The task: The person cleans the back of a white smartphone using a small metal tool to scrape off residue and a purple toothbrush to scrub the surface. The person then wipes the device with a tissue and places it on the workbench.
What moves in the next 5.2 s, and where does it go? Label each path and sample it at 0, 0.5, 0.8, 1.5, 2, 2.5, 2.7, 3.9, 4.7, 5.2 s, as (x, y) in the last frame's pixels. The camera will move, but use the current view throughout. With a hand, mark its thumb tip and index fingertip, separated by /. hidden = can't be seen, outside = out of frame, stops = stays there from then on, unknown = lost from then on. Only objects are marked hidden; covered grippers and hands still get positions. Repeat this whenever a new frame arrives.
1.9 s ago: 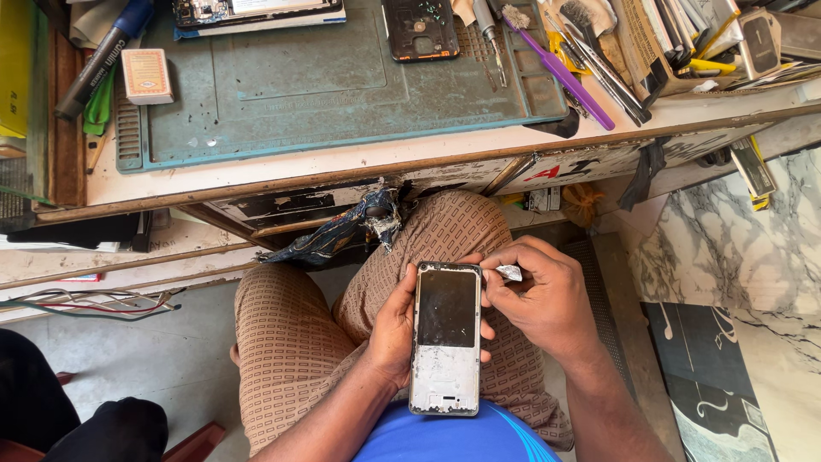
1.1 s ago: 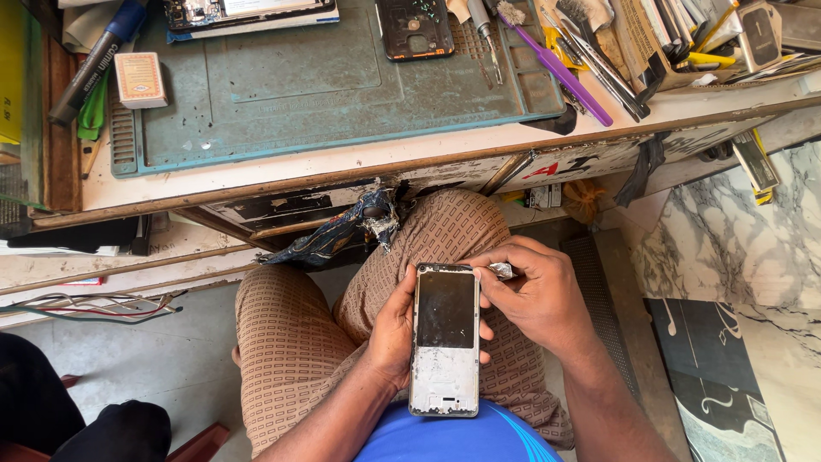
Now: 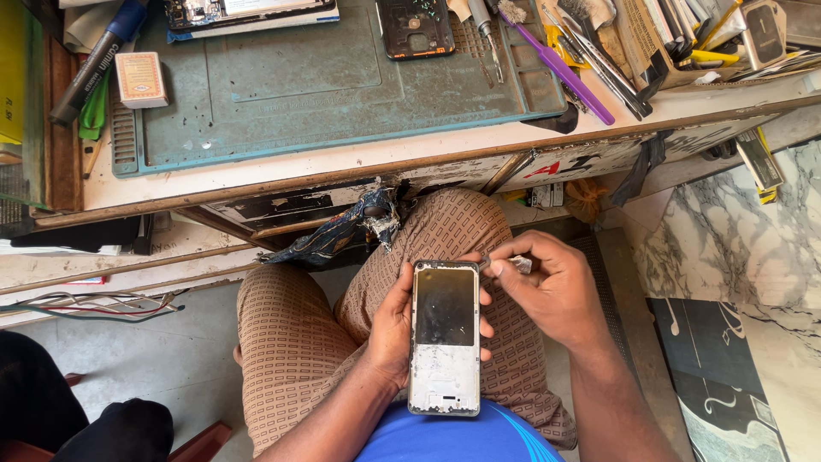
white and black smartphone frame: (445, 339) (437, 340) (431, 340) (430, 335) (429, 325) (411, 321) (404, 320) (393, 303) (405, 301) (388, 316)
small metal scraper with wrapped handle: (516, 264) (529, 267) (526, 279) (537, 275) (538, 194) (506, 66) (517, 66) stops
left hand: (404, 260)/(476, 257) (368, 258)/(465, 247) (351, 260)/(460, 244) (341, 262)/(454, 240) (383, 256)/(449, 237) (347, 261)/(414, 225) (334, 259)/(407, 219) (323, 255)/(387, 205) (332, 253)/(367, 200) (321, 261)/(360, 209)
right hand: (494, 267)/(493, 260) (505, 254)/(505, 241) (510, 279)/(502, 260) (508, 281)/(504, 266) (510, 188)/(507, 172) (518, 74)/(515, 50) (501, 167)/(499, 157) (442, 335)/(428, 337) (445, 324)/(430, 329) (501, 139)/(485, 126)

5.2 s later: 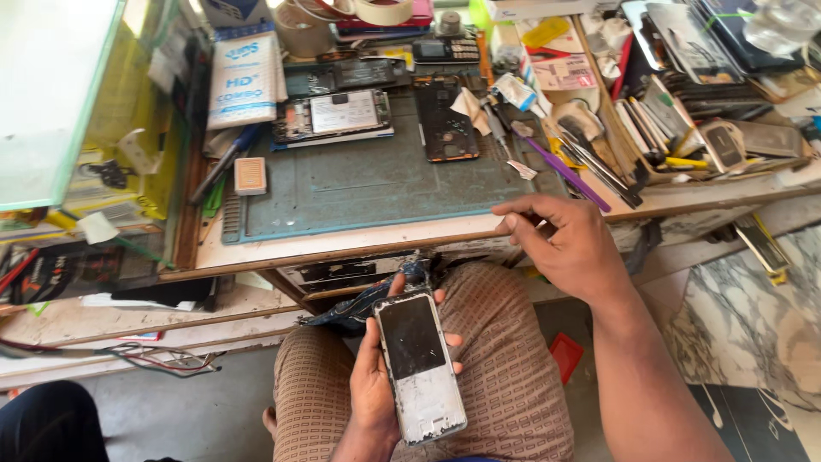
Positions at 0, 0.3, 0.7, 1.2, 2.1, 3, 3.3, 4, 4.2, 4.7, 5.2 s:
white and black smartphone frame: (419, 367) (423, 373) (413, 386) (410, 381) (413, 271) (400, 197) stops
left hand: (366, 315)/(399, 275) (380, 324)/(404, 278) (374, 337)/(404, 293) (367, 336)/(398, 290) (388, 280)/(361, 228) (329, 274)/(349, 248) (334, 258)/(338, 248) (300, 203)/(296, 204) (296, 214)/(296, 206) (298, 202)/(294, 209) (297, 212)/(305, 212)
right hand: (512, 222)/(499, 212) (490, 243)/(479, 236) (442, 233)/(432, 225) (447, 324)/(443, 306) (428, 337)/(442, 219) (434, 229)/(401, 147) (427, 224)/(407, 149) (437, 184)/(437, 158) (444, 174)/(439, 160) (461, 165)/(457, 164) (529, 161)/(513, 157)

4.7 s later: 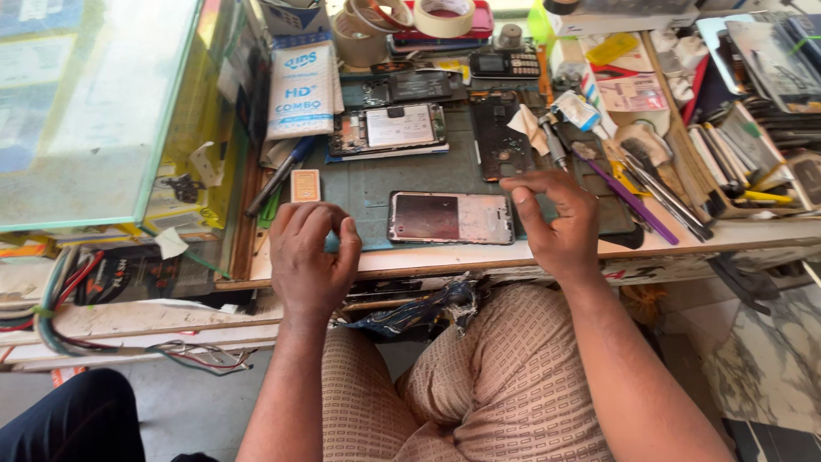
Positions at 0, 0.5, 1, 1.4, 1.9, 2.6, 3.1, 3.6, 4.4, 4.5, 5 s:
crumpled off-white tissue: (529, 127) (529, 127) (529, 127) (525, 128) (527, 125) (454, 329) (452, 352) (441, 381) (455, 390) (455, 387) (453, 380)
left hand: (346, 221)/(342, 229) (344, 231)/(351, 232) (360, 223)/(352, 225) (357, 222)/(349, 224) (356, 224)/(348, 227) (420, 360)/(410, 324) (428, 367)/(433, 365) (428, 375)/(429, 380) (445, 380)/(434, 365) (446, 382)/(446, 368) (447, 383)/(450, 372)
right hand: (516, 192)/(511, 190) (586, 191)/(571, 186) (584, 119)/(580, 109) (529, 108)/(536, 104) (531, 126)/(537, 122) (478, 331)/(473, 319) (486, 344)/(468, 342) (466, 375)/(459, 346) (472, 379)/(460, 380) (469, 383)/(459, 380) (461, 384)/(460, 371)

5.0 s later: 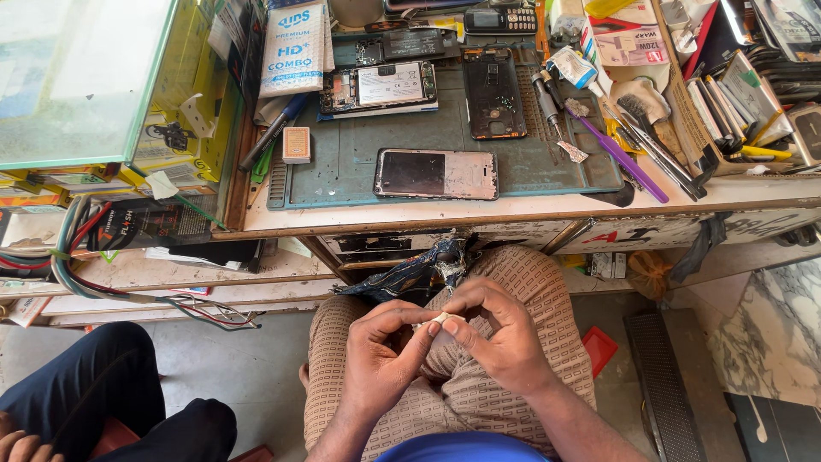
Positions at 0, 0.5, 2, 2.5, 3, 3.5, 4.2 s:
crumpled off-white tissue: (441, 322) (446, 337) (373, 178) (371, 174) hidden hidden hidden
left hand: (435, 325)/(439, 316) (438, 334)/(437, 328) (397, 192)/(355, 184) stops
right hand: (448, 326)/(448, 314) (447, 333)/(447, 323) (391, 186)/(375, 170) (382, 178)/(376, 171) (388, 177)/(375, 169) (393, 181)/(381, 170) (394, 188)/(379, 177)

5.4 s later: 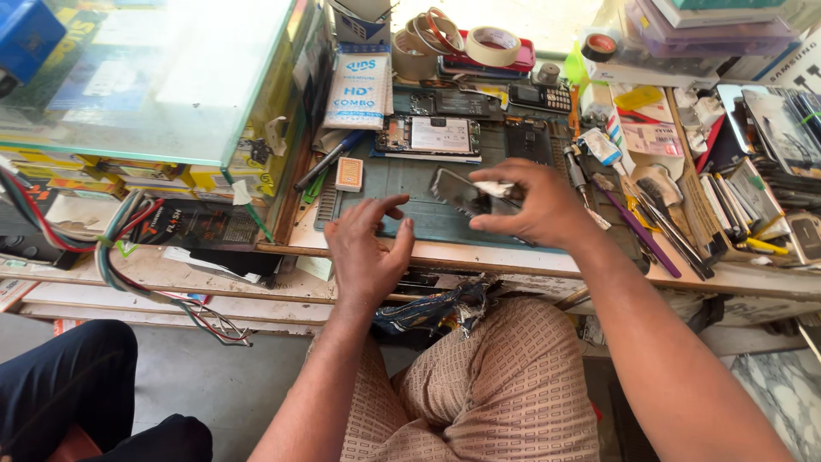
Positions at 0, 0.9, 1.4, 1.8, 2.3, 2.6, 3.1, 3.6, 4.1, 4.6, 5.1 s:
white and black smartphone frame: (481, 205) (500, 282) (489, 286) (465, 315) (459, 377) (464, 386) (463, 383) (464, 385) stops
crumpled off-white tissue: (494, 190) (505, 242) (512, 277) (489, 311) (484, 315) (482, 327) (484, 329) (493, 329) (472, 321) (486, 337) (492, 337)
left hand: (409, 223)/(407, 199) (485, 245)/(478, 218) (482, 263)/(459, 223) (448, 279)/(439, 248) (437, 323)/(447, 305) (448, 333)/(461, 318) stops
right hand: (475, 228)/(472, 180) (526, 276)/(494, 253) (492, 292)/(491, 259) (455, 334)/(473, 291) (473, 319)/(475, 299) (467, 324)/(471, 310) (471, 327)/(475, 312) (473, 328)/(475, 315) (466, 337)/(469, 323) stops

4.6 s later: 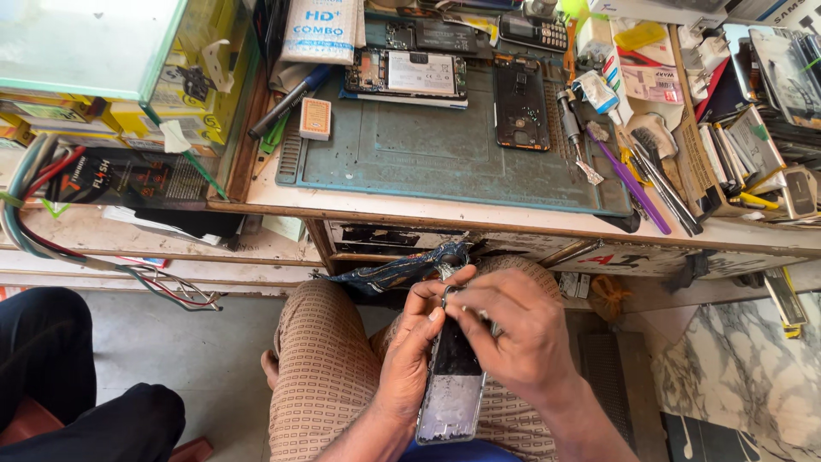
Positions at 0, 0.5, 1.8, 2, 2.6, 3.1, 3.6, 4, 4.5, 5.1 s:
white and black smartphone frame: (454, 367) (455, 367) (462, 367) (460, 365) (436, 325) (440, 287) (448, 293) (444, 283) (445, 284) (457, 218)
crumpled off-white tissue: (477, 312) (484, 312) (490, 310) (517, 323) (643, 81) stops
left hand: (440, 312)/(449, 294) (440, 311)/(449, 293) (453, 314)/(463, 294) (442, 305)/(456, 289) (390, 267)/(412, 238) (398, 233)/(425, 193) (391, 237)/(418, 204) (395, 226)/(425, 195) (349, 227)/(433, 191) (398, 204)/(388, 142)
right hand: (457, 311)/(461, 299) (458, 313)/(461, 298) (473, 313)/(476, 298) (487, 316)/(490, 305) (572, 180)/(588, 146) (479, 333)/(464, 287) (445, 367)/(474, 267) (487, 332)/(477, 276) (493, 334)/(482, 277) (464, 284)/(490, 192)

